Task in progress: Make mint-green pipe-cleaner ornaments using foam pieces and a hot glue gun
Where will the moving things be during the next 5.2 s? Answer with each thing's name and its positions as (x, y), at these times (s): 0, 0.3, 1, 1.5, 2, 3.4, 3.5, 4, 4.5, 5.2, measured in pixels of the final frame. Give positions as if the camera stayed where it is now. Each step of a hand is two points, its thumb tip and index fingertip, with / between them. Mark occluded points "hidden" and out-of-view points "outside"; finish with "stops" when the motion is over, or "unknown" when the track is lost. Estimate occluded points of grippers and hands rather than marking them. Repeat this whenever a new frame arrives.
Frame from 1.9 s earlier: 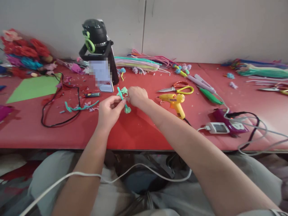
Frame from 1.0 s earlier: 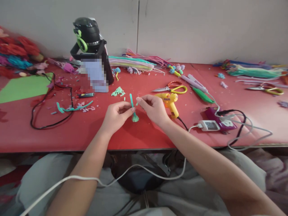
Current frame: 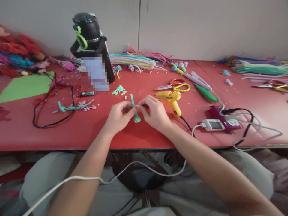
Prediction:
right hand: (139, 105)/(140, 109) (141, 106)/(141, 110) (145, 115)/(144, 117) (144, 116)/(140, 119) (147, 116)/(139, 119) (143, 113)/(151, 115) (143, 113)/(151, 115) (144, 113)/(151, 115) (142, 116)/(149, 116) (161, 103)/(163, 103)

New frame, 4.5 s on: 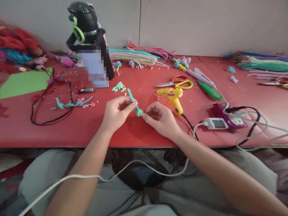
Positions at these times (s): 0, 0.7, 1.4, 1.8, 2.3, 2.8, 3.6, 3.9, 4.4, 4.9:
mint-green pipe-cleaner ornament: (135, 104) (133, 104) (132, 104) (132, 103) (132, 104) (126, 100) (115, 98) (115, 99) (119, 101) (122, 101)
yellow hot glue gun: (173, 95) (172, 94) (163, 110) (162, 111) (162, 111) (163, 109) (168, 89) stops
left hand: (139, 103)/(137, 104) (136, 103)/(135, 102) (135, 102)/(134, 101) (134, 102)/(134, 101) (134, 102)/(133, 102) (127, 98)/(126, 97) (118, 98)/(116, 97) (117, 98)/(116, 97) (122, 99)/(122, 99) (125, 100)/(124, 100)
right hand: (141, 114)/(148, 114) (161, 100)/(163, 100) (152, 117)/(147, 111) (152, 117)/(146, 111) (152, 118)/(146, 111) (153, 114)/(148, 108) (137, 88)/(136, 89) (127, 90)/(124, 89) (129, 89)/(128, 89) (129, 88)/(124, 82)

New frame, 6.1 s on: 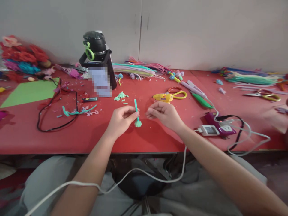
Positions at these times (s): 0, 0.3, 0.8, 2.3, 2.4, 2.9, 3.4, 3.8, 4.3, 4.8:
mint-green pipe-cleaner ornament: (137, 114) (146, 119) (144, 119) (144, 118) (143, 116) (142, 115) stops
small mint-green foam piece: (147, 113) (149, 115) (149, 115) (149, 116) (149, 118) (146, 121) (145, 123) hidden hidden hidden
left hand: (141, 113)/(139, 112) (149, 118)/(148, 119) (149, 118)/(147, 118) (148, 117)/(146, 118) (148, 114)/(145, 116) (147, 113)/(144, 113) (146, 114)/(142, 114) (144, 112)/(141, 114) (146, 112)/(143, 111) (145, 112)/(144, 111)
right hand: (147, 110)/(149, 111) (149, 114)/(150, 116) (150, 114)/(148, 115) (152, 117)/(152, 121) (152, 118)/(152, 121) (150, 122)/(147, 125) (149, 124)/(145, 127) (150, 123)/(147, 123) (146, 121)/(154, 121) (146, 124)/(155, 121)

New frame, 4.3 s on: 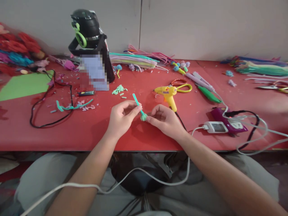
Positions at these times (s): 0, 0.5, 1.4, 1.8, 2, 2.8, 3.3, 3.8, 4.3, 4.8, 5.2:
mint-green pipe-cleaner ornament: (140, 108) (140, 109) (141, 109) (142, 110) (142, 110) (139, 109) (129, 105) stops
yellow hot glue gun: (168, 93) (168, 93) (168, 93) (168, 93) (168, 93) (168, 93) (163, 107) (161, 111) stops
left hand: (144, 107)/(141, 106) (144, 107)/(142, 106) (145, 109)/(143, 109) (146, 109)/(144, 109) (146, 109)/(144, 109) (142, 107)/(141, 103) (130, 103)/(128, 100) stops
right hand: (145, 117)/(154, 117) (144, 120)/(155, 117) (144, 119)/(154, 117) (143, 120)/(154, 117) (143, 120)/(153, 117) (162, 103)/(172, 106) (155, 115)/(155, 119) (152, 117)/(157, 125) stops

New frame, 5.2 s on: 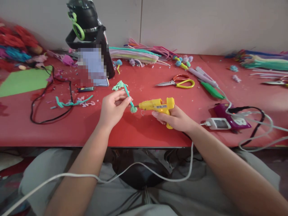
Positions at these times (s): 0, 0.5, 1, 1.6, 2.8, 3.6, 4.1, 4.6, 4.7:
mint-green pipe-cleaner ornament: (130, 100) (128, 99) (126, 98) (114, 95) (143, 111) (141, 111) (144, 113) (142, 109) (140, 108)
yellow hot glue gun: (161, 107) (161, 108) (178, 92) (174, 93) stops
left hand: (131, 98)/(128, 94) (129, 97)/(126, 94) (126, 94)/(124, 91) (117, 94)/(114, 90) (146, 105)/(144, 109) (146, 102)/(145, 109) (148, 106)/(146, 111) (146, 103)/(144, 108) (143, 101)/(142, 105)
right hand: (153, 113)/(160, 120) (152, 115)/(157, 121) (164, 101)/(172, 103) (131, 86)/(129, 88) (147, 110)/(149, 105) (148, 108)/(148, 109) (149, 107)/(150, 110) (152, 108)/(151, 111) (151, 111)/(150, 114)

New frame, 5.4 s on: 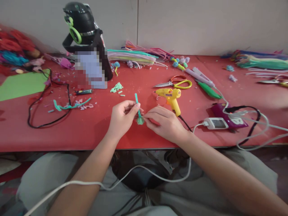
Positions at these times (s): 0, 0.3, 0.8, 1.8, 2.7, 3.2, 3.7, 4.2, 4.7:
mint-green pipe-cleaner ornament: (139, 110) (138, 110) (136, 108) (140, 109) (135, 107) (130, 104) stops
yellow hot glue gun: (172, 95) (172, 95) (172, 95) (172, 95) (172, 95) (172, 95) (161, 108) (159, 110) (158, 110)
left hand: (142, 103)/(141, 107) (141, 103)/(140, 108) (140, 101)/(139, 106) (144, 104)/(142, 106) (138, 102)/(136, 104) (134, 100)/(130, 98) (128, 98)/(126, 94) stops
right hand: (146, 119)/(142, 122) (146, 121)/(142, 124) (148, 118)/(146, 119) (143, 118)/(153, 117) (158, 110)/(163, 118) (162, 104)/(174, 106) (153, 116)/(156, 119) (151, 117)/(156, 122) (151, 117)/(158, 122)

